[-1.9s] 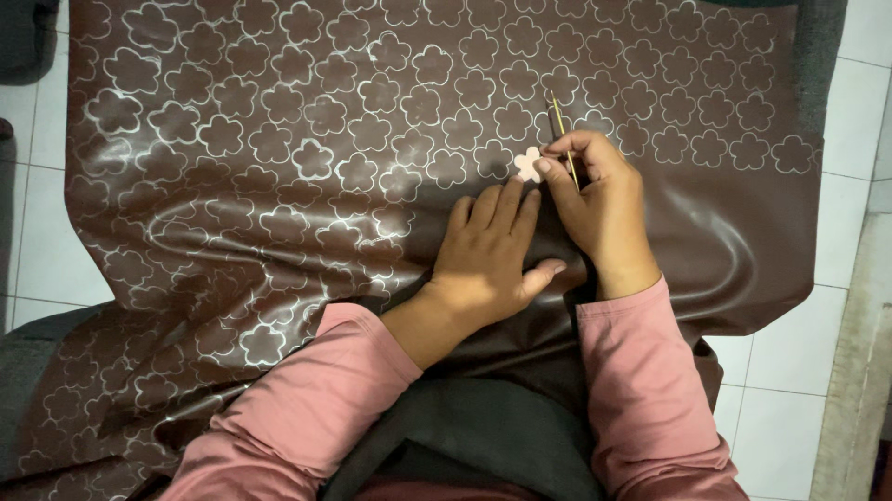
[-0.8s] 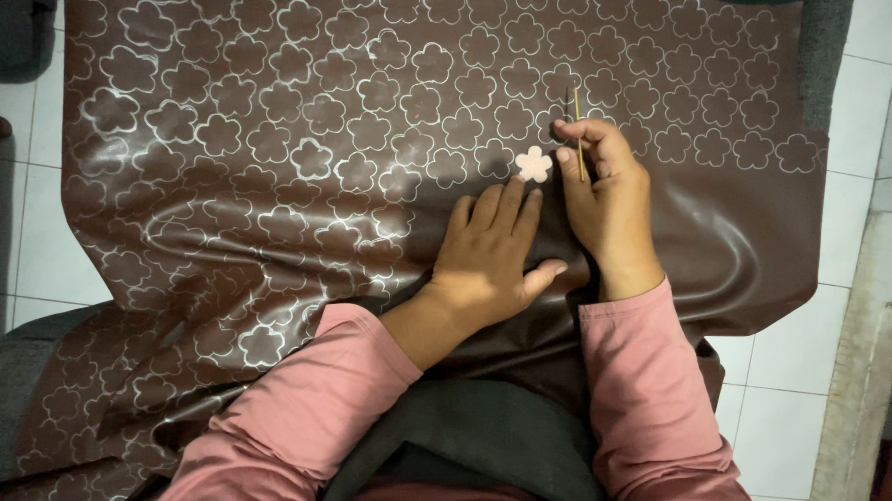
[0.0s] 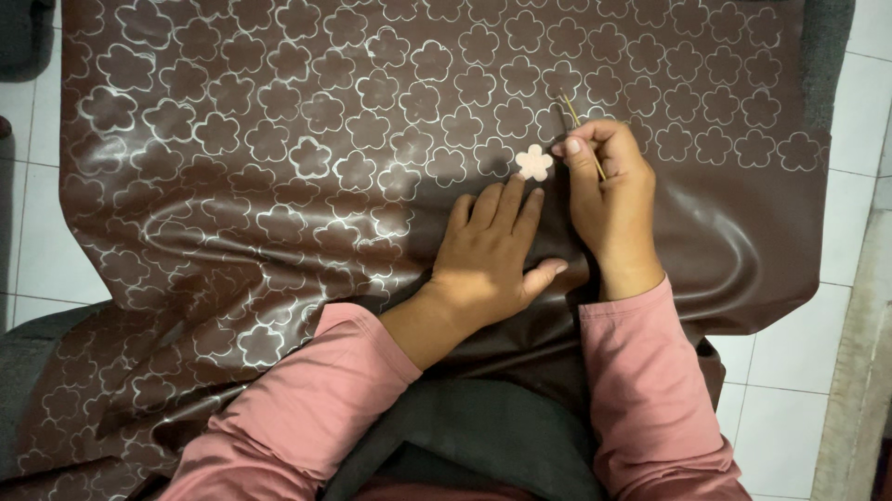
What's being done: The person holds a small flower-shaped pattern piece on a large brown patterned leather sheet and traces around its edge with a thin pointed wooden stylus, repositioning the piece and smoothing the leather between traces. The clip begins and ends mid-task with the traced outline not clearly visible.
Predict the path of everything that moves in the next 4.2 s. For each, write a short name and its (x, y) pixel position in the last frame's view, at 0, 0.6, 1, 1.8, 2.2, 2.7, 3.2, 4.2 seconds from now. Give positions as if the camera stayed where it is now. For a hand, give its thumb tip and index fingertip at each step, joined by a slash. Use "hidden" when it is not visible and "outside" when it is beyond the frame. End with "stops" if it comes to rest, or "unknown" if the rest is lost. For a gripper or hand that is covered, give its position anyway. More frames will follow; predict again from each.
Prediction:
thin golden stylus: (584, 136) (596, 137) (606, 133) (606, 156) (596, 157) (590, 157) (588, 157) (583, 159)
right hand: (573, 140)/(571, 133) (579, 135)/(578, 121) (593, 130)/(596, 101) (581, 137)/(576, 127) (570, 141)/(566, 129) (562, 145)/(563, 132) (559, 147)/(560, 131) (549, 155)/(555, 135)

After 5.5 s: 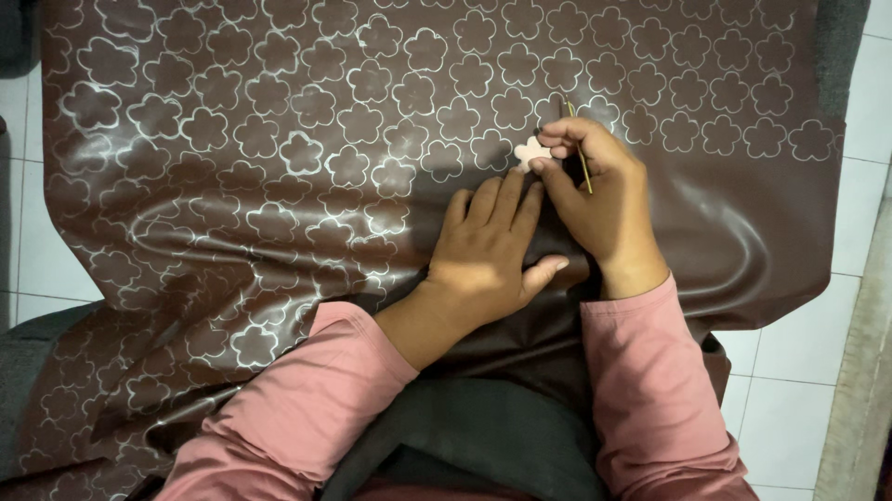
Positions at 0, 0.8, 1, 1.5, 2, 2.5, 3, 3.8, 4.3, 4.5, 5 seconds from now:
thin golden stylus: (580, 149) (580, 148) (579, 148) (579, 150) (579, 150) (579, 149) (582, 148) (583, 150) (580, 151) (582, 152) (606, 135)
left hand: (561, 264)/(534, 186) (560, 265)/(533, 186) (560, 264)/(534, 186) (560, 264)/(533, 186) (560, 264)/(532, 187) (560, 264)/(533, 186) (561, 263)/(534, 185) (562, 263)/(536, 184) (564, 264)/(536, 178) (565, 264)/(538, 176) (571, 261)/(540, 166)
right hand: (539, 161)/(548, 127) (539, 157)/(546, 129) (538, 157)/(548, 127) (538, 156)/(546, 129) (539, 156)/(546, 129) (539, 155)/(547, 129) (547, 151)/(550, 128) (548, 157)/(557, 135) (550, 154)/(557, 135) (552, 151)/(558, 134) (586, 124)/(584, 109)

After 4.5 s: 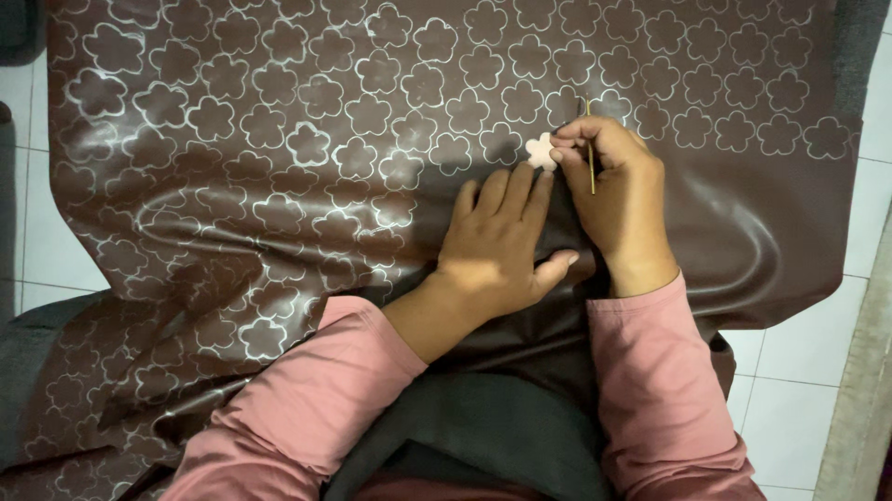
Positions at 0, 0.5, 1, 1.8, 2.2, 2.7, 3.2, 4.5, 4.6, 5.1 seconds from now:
pale pink flower-shaped template: (542, 150) (542, 146) (543, 138) (540, 140) (537, 145) (554, 139) (552, 139) (547, 134) (545, 134) (548, 126)
thin golden stylus: (590, 147) (614, 131) (659, 126) (734, 118) (600, 87) (609, 102) (602, 108) (593, 105) (594, 105) (594, 113)
left hand: (571, 261)/(545, 172) (577, 258)/(547, 162) (601, 252)/(550, 157) (596, 252)/(549, 155) (590, 258)/(547, 159) (610, 260)/(560, 157) (606, 260)/(561, 159) (592, 256)/(556, 151) (592, 256)/(557, 147) (554, 177)/(550, 143)
right hand: (559, 147)/(566, 129) (595, 119)/(593, 104) (635, 98)/(623, 77) (724, 99)/(693, 86) (603, 81)/(567, 80) (582, 115)/(578, 104) (578, 118)/(576, 109) (576, 111)/(578, 107) (577, 111)/(579, 106) (576, 118)/(578, 113)

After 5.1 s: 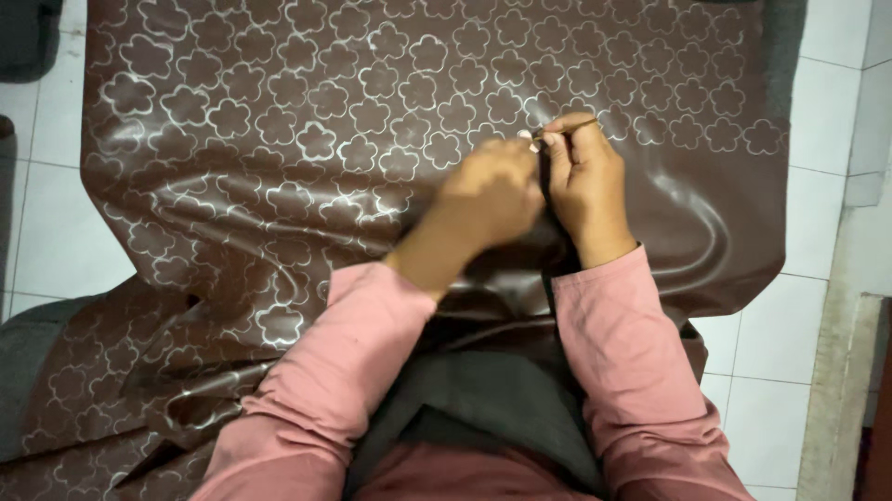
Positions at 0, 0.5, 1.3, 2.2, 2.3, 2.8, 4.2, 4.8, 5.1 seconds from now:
thin golden stylus: (569, 127) (561, 122) (557, 126) (557, 130) (557, 131) (553, 133) stops
left hand: (535, 186)/(531, 155) (503, 150)/(508, 150) (509, 141)/(515, 141) (506, 135)/(512, 135) stops
right hand: (554, 132)/(554, 127) (546, 126)/(548, 119) (547, 134)/(549, 127) (543, 136)/(548, 132) (542, 139)/(546, 135) (539, 143)/(542, 139) (540, 138)/(543, 135) (537, 139)/(536, 135) (532, 141)/(532, 135)

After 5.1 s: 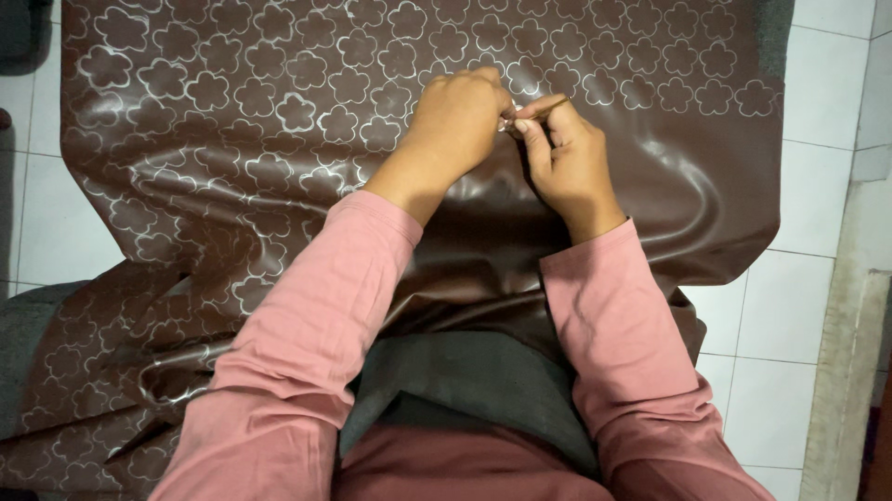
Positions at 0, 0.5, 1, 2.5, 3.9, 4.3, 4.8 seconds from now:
pale pink flower-shaped template: (507, 121) (503, 120) (499, 121) (498, 115) (499, 118) (503, 125) (519, 136)
thin golden stylus: (541, 111) (537, 112) (531, 118) (529, 107) (536, 103) (610, 80) (598, 72)
left hand: (494, 117)/(504, 119) (490, 111)/(503, 114) (496, 112)/(501, 116) (495, 133)/(466, 43) (502, 136)/(469, 48) (505, 141)/(488, 102) (523, 145)/(489, 62)
right hand: (524, 118)/(524, 112) (522, 118)/(521, 114) (515, 121)/(511, 118) (509, 109)/(510, 105) (521, 106)/(525, 102) (596, 74)/(595, 73) (586, 66)/(585, 61)

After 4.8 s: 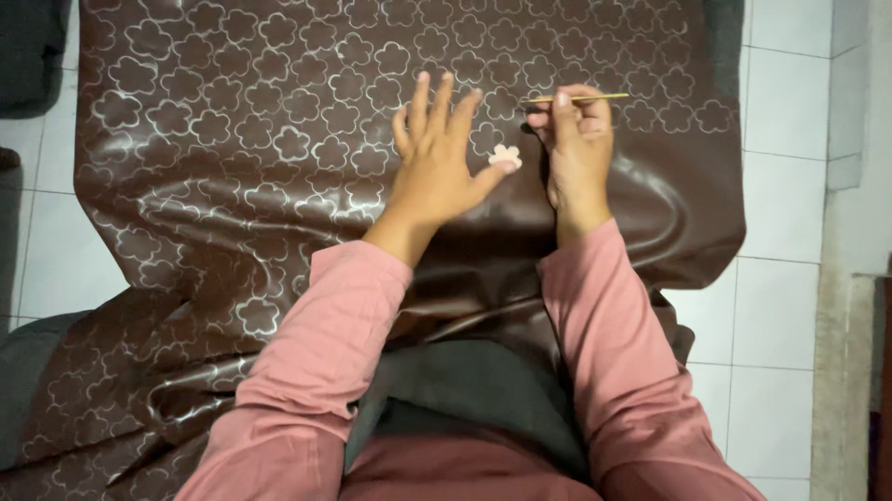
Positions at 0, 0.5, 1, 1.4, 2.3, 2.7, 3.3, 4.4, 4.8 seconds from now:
pale pink flower-shaped template: (505, 159) (511, 145) (533, 139) (550, 134) (521, 122) (533, 127) (537, 125) (529, 117) (529, 115)
thin golden stylus: (576, 97) (541, 117) (580, 124) (576, 129) (549, 123) (571, 127) (578, 129) (564, 111) (565, 108)
left hand: (508, 167)/(473, 91) (494, 157)/(434, 83) (489, 150)/(422, 84) (481, 157)/(420, 96) (471, 166)/(416, 104) (483, 168)/(426, 105) (489, 170)/(432, 107) (529, 220)/(523, 156) (527, 216)/(522, 152)
right hand: (564, 92)/(563, 88) (518, 127)/(527, 109) (549, 131)/(566, 117) (549, 135)/(565, 126) (520, 131)/(541, 121) (558, 143)/(560, 126) (545, 140)/(564, 130) (537, 125)/(551, 106) (537, 123)/(551, 106)

